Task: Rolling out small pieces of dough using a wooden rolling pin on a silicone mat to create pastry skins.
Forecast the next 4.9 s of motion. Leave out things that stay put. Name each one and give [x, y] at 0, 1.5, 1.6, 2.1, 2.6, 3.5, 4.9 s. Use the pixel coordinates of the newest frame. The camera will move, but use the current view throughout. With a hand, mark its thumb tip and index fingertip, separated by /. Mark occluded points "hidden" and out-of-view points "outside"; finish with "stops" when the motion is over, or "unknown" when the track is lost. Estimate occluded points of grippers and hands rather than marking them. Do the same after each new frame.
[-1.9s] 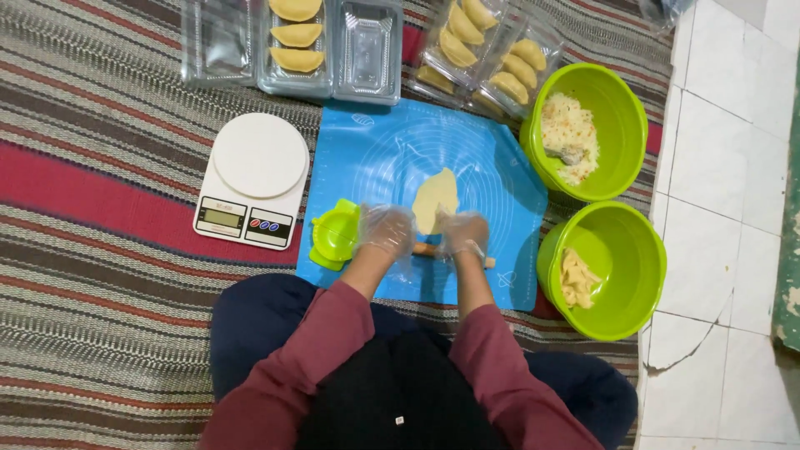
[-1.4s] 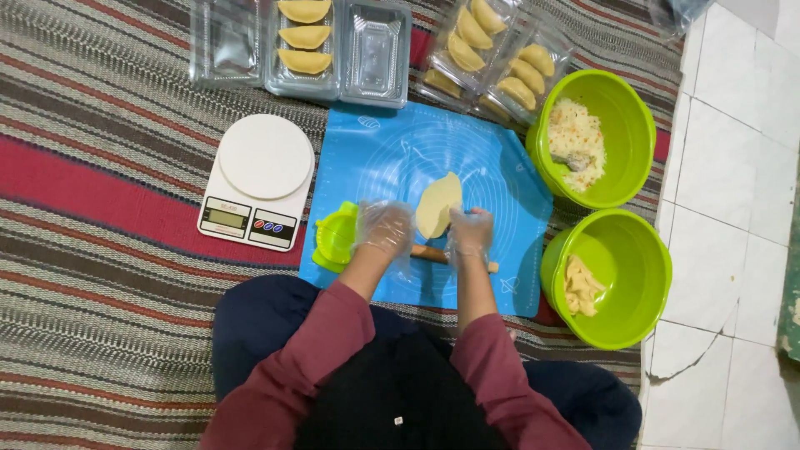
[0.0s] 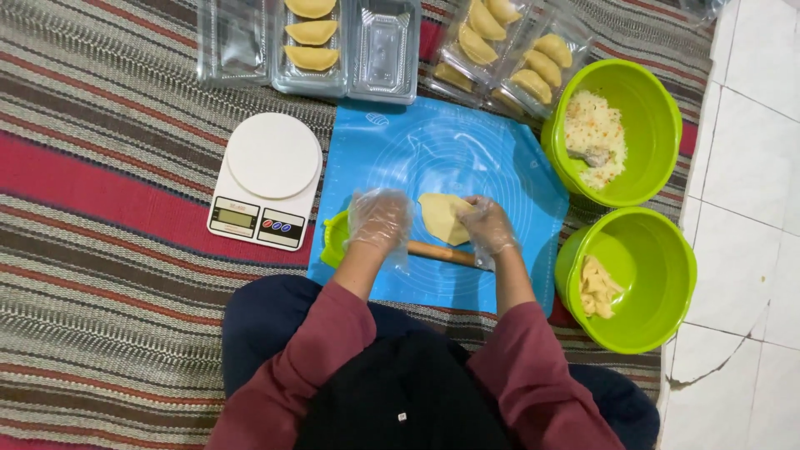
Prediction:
wooden rolling pin: [444, 254] [466, 224] [467, 223] [475, 215] [483, 204] [471, 219] [472, 189]
left hand: [393, 217]/[397, 213] [406, 212]/[413, 198] [407, 208]/[418, 202] [416, 211]/[421, 215] [417, 209]/[420, 218] [398, 206]/[404, 207] [401, 203]/[410, 209]
right hand: [459, 218]/[460, 207] [472, 211]/[495, 189] [475, 208]/[498, 185] [473, 198]/[497, 171] [481, 179]/[501, 154] [462, 232]/[467, 215] [498, 178]/[509, 161]

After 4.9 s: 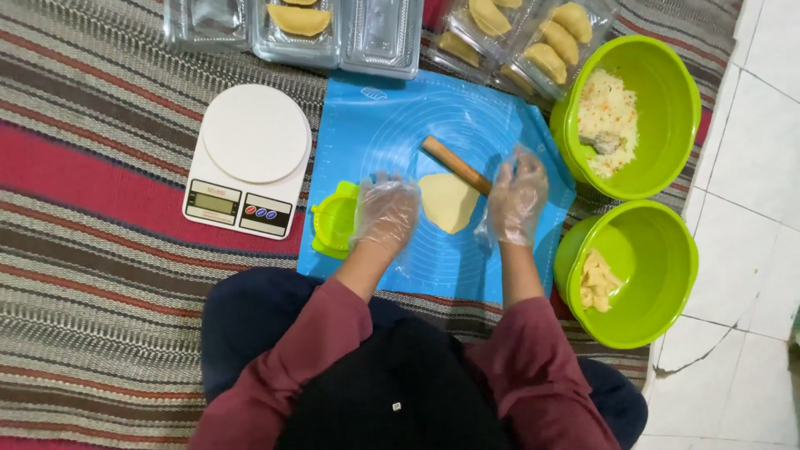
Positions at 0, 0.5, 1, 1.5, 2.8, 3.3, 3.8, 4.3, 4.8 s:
wooden rolling pin: [475, 179] [461, 209] [468, 214] [488, 206] [496, 213] stops
left hand: [399, 195]/[409, 200] [398, 197]/[407, 199] [405, 205]/[409, 198] [404, 205]/[406, 199] [397, 205]/[404, 203] [400, 201]/[408, 204] [423, 183]/[433, 188] [437, 205]/[438, 205] [421, 177]/[431, 165]
right hand: [504, 166]/[517, 148] [453, 230]/[472, 213] [469, 203]/[505, 191] [490, 186]/[523, 175] [488, 192]/[487, 182] [466, 170]/[459, 182] [455, 186]/[460, 187] [476, 218]/[465, 205] [463, 184]/[463, 184]

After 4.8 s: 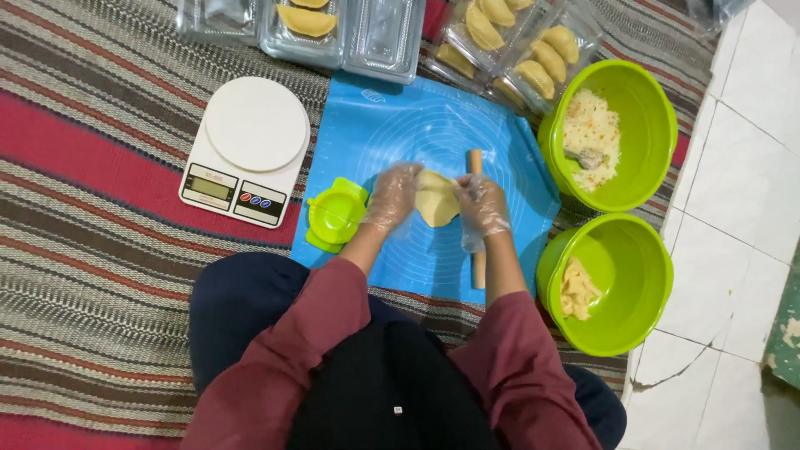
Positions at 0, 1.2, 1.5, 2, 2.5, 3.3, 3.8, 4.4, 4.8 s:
wooden rolling pin: [476, 219] [476, 219] [476, 219] [497, 212] [461, 210] [479, 179] [479, 175] [448, 208] [459, 203]
left hand: [413, 177]/[423, 167] [410, 160]/[406, 138] [414, 153]/[412, 142] [401, 179]/[414, 173] [410, 163]/[413, 147] [398, 174]/[409, 154] [393, 171]/[400, 154] [418, 183]/[425, 166] [416, 183]/[425, 166]
right hand: [453, 186]/[453, 186] [431, 175]/[430, 163] [426, 165]/[433, 161] [481, 200]/[498, 185] [466, 197]/[489, 179] [475, 142]/[497, 121] [484, 172]/[497, 159] [442, 210]/[481, 212] [457, 202]/[500, 201]

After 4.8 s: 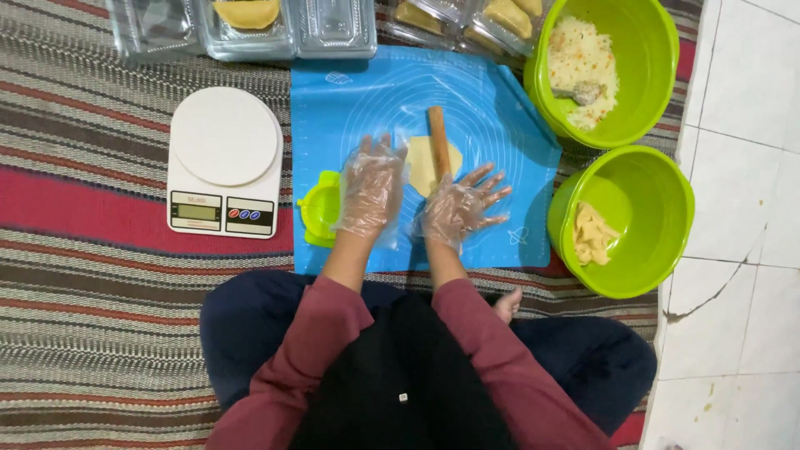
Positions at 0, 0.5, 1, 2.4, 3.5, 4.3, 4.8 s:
wooden rolling pin: [446, 179] [459, 173] [473, 170] [449, 196] [447, 191] [447, 186] [452, 174]
left hand: [400, 166]/[406, 146] [403, 176]/[412, 166] [381, 178]/[388, 173] [381, 181]/[383, 188] [383, 170]/[389, 181] [390, 165]/[393, 176] [393, 169]/[404, 146]
right hand: [447, 175]/[492, 166] [475, 163]/[516, 158] [454, 180]/[480, 160] [460, 170]/[476, 142] [450, 166]/[475, 135] [459, 151]/[484, 125] [465, 130]/[495, 102]

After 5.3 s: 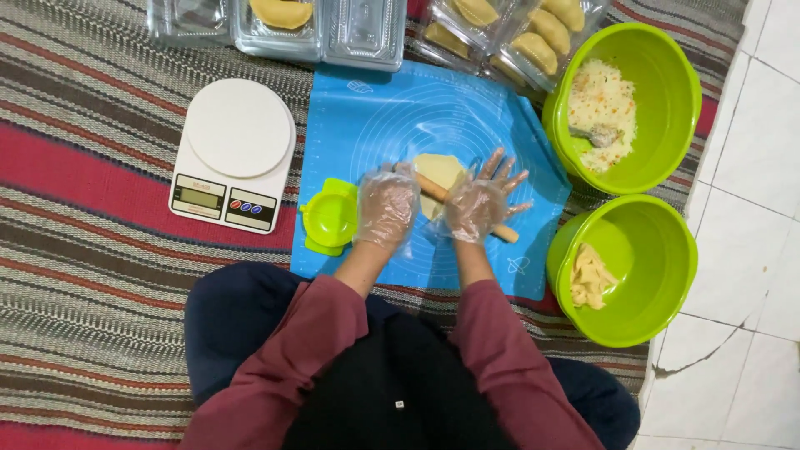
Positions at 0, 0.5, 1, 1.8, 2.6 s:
wooden rolling pin: [460, 204] [467, 193] [462, 190] [460, 186] [469, 168]
left hand: [410, 176]/[406, 177] [404, 180]/[424, 158] [402, 185]/[414, 169] [381, 170]/[389, 157] [374, 171]/[382, 161]
right hand: [471, 173]/[502, 149] [485, 148]/[522, 124] [464, 187]/[483, 163] [462, 182]/[476, 157] [449, 161]/[461, 133]

